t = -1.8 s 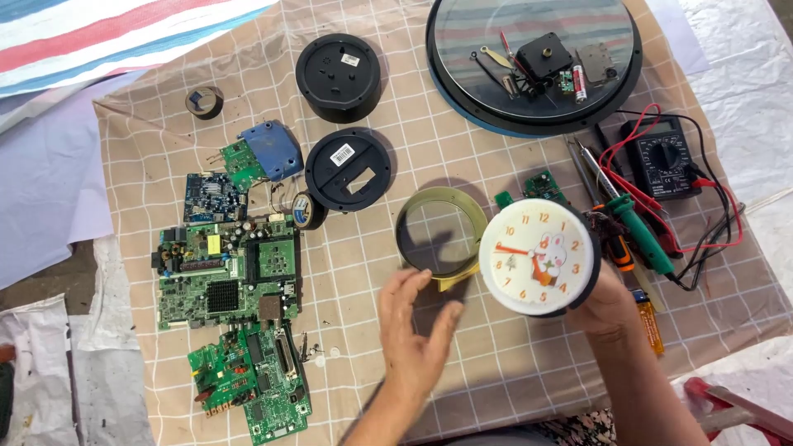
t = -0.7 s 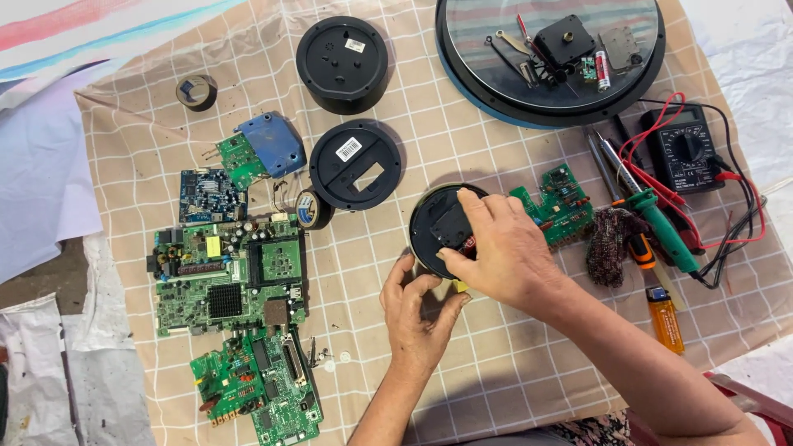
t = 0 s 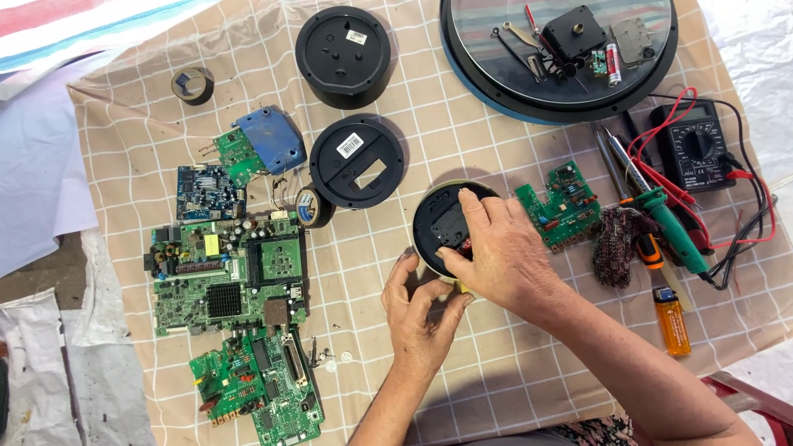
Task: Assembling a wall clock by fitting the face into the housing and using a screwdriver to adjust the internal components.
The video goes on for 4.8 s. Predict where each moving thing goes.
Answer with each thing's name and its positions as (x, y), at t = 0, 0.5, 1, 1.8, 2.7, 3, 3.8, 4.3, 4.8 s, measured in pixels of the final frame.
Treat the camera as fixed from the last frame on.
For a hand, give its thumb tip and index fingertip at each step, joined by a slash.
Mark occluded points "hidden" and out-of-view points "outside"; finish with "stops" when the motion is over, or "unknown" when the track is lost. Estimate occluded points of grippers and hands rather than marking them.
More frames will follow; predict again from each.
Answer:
round clock face with black back: (457, 229) (456, 231) (460, 229) (464, 235) (472, 242) stops
yellow clock housing: (454, 238) (454, 238) (462, 237) (471, 240) (493, 249) stops
left hand: (467, 297)/(448, 289) (466, 297)/(449, 289) (466, 297)/(441, 280) (451, 294)/(413, 260) (476, 271)/(466, 220) (476, 270)/(469, 217) stops
right hand: (445, 251)/(465, 190) (445, 252)/(463, 194) (493, 229)/(515, 189) (512, 243)/(494, 211) (538, 227)/(537, 214) (537, 228)/(537, 216) (537, 227)/(537, 217) (535, 227)/(534, 217) (518, 235)/(524, 219)

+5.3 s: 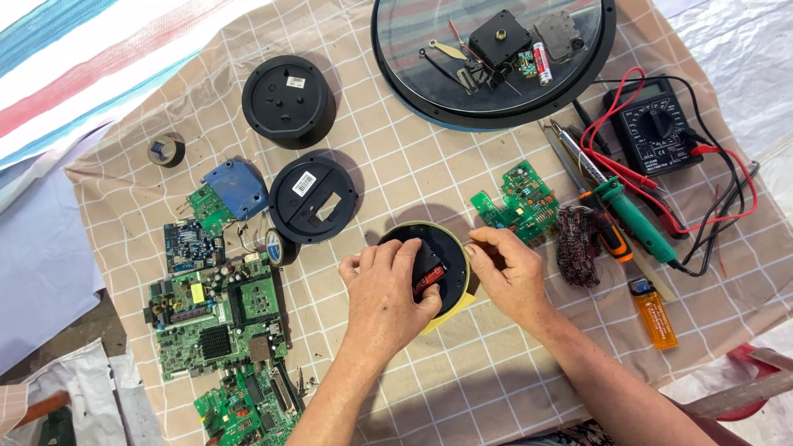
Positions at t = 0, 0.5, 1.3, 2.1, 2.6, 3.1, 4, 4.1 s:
left hand: (431, 292)/(417, 242) (437, 297)/(409, 245) (433, 290)/(417, 249) (429, 292)/(420, 248) (428, 293)/(413, 247) (416, 290)/(391, 243) (429, 294)/(422, 252) (428, 293)/(423, 252)

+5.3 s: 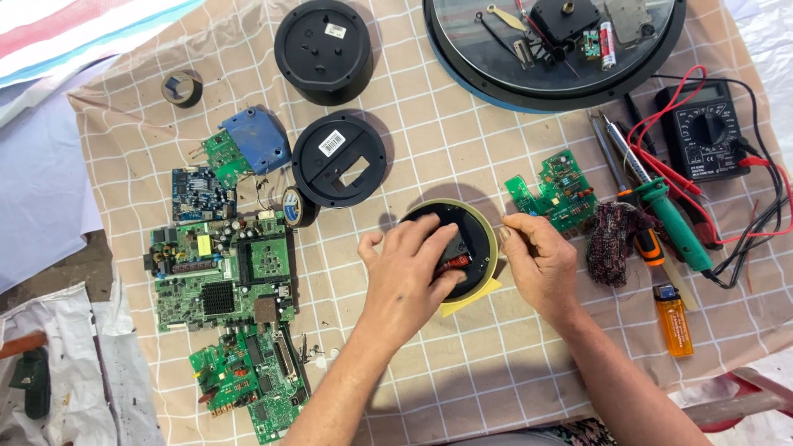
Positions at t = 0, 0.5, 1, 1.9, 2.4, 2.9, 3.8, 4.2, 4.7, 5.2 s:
round clock face with black back: (445, 250) (443, 253) (438, 251) (439, 248) (442, 258) (445, 286) (436, 293) (437, 295) stops
yellow clock housing: (452, 253) (443, 258) (436, 260) (435, 258) (445, 274) (448, 309) (436, 319) (438, 318) (450, 328) (458, 326)
left hand: (456, 276)/(453, 228) (408, 271)/(391, 242) (400, 266)/(382, 232) (395, 263)/(386, 231) (397, 270)/(384, 234) (405, 292)/(388, 261) (406, 304)/(382, 275) (406, 304)/(380, 278) (408, 317)/(387, 282) (412, 320)/(388, 283)
right hand: (508, 227)/(507, 219) (489, 250)/(494, 220) (491, 253)/(499, 221) (444, 272)/(435, 229) (476, 251)/(477, 212) (486, 288)/(483, 239) (436, 317)/(428, 289) (444, 313)/(435, 288) (489, 318)/(493, 306) (650, 334)/(671, 307)

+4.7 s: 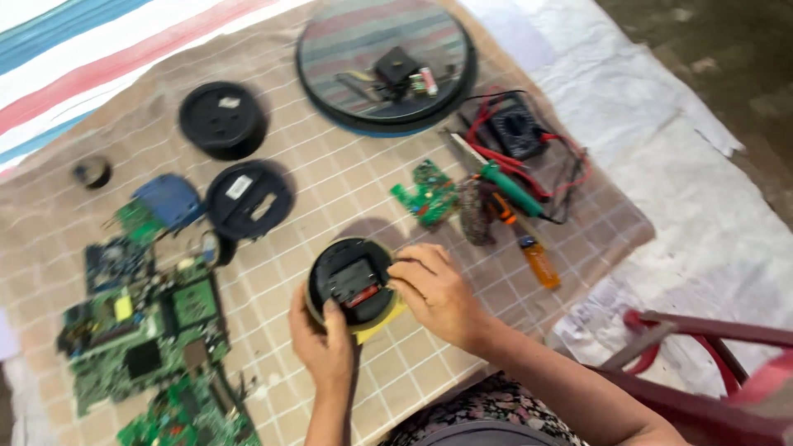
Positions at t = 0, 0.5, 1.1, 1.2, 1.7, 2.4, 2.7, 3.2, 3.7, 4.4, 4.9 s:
orange and black screwdriver: (499, 204) (499, 204) (498, 204) (498, 206) (507, 213) (492, 250) (484, 264) (431, 327) (402, 310) (371, 302) (334, 288)
orange lighter: (538, 261) (538, 261) (522, 259) (519, 259) (507, 257) (509, 259) stops
right hand: (390, 280)/(390, 269) (533, 278)/(540, 253) (505, 231)/(514, 210) (501, 231)/(510, 212) (514, 229)/(521, 219) (507, 254)/(518, 228) (478, 277)/(481, 249) (428, 333)/(427, 309) (396, 316)/(394, 294) (362, 310)/(360, 285) (337, 304)/(330, 256)

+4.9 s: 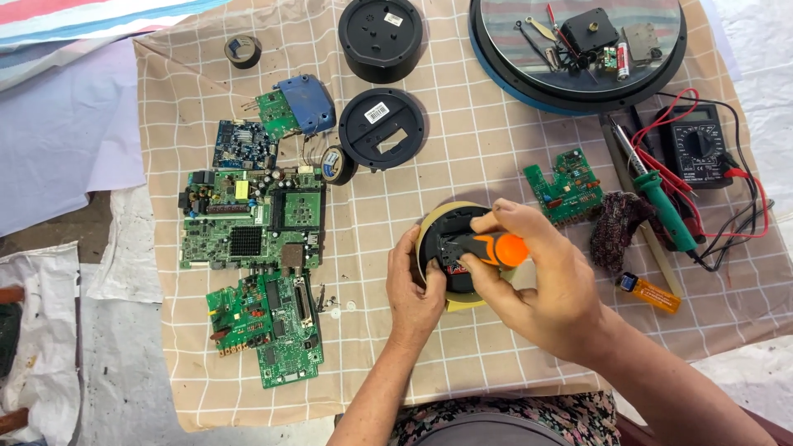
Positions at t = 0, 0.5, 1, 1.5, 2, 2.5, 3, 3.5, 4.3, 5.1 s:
orange and black screwdriver: (489, 248) (469, 241) (482, 234) (459, 234) (588, 230) (622, 240) (595, 235) (551, 247) (586, 252) (493, 228)
right hand: (470, 263)/(497, 213) (456, 249)/(461, 212) (467, 246)/(490, 216) (465, 244)/(479, 223) (636, 249)/(676, 206) (636, 258)/(697, 230) (608, 252)/(652, 221) (550, 257)/(561, 236) (608, 282)/(652, 244) (477, 240)/(505, 214)

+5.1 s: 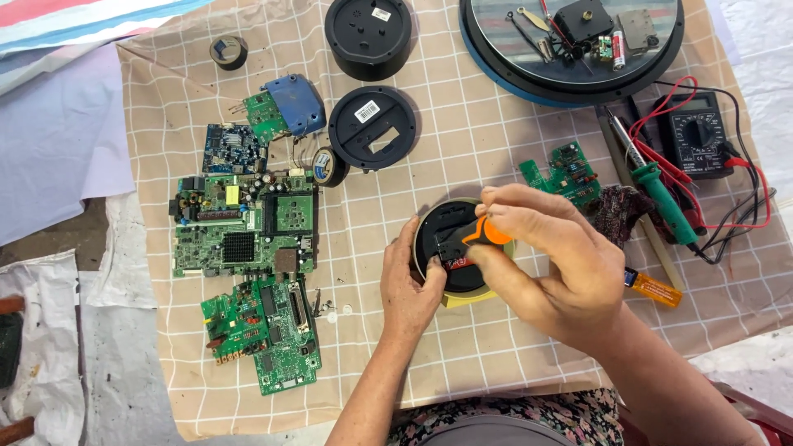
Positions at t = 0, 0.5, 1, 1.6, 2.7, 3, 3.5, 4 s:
round clock face with black back: (457, 244) (459, 245) (458, 245) (447, 264) (456, 249) stops
yellow clock housing: (461, 250) (464, 250) (462, 251) (457, 287) (462, 258) stops
orange and black screwdriver: (486, 232) (480, 203) (487, 199) hidden (473, 198) (466, 205) (466, 212) (469, 204)
left hand: (433, 266)/(413, 218) (437, 258)/(418, 213) (458, 270)/(418, 226) (461, 263)/(438, 219) (468, 266)/(444, 227) (462, 268)/(444, 227) (457, 270)/(443, 227) (466, 267)/(444, 226)
right hand: (470, 243)/(497, 217) (475, 211)/(484, 188) (485, 205)/(485, 186) (443, 222)/(450, 196) (462, 200)/(472, 190) (464, 209)/(463, 192) (464, 217)/(457, 201) (468, 205)/(466, 192)

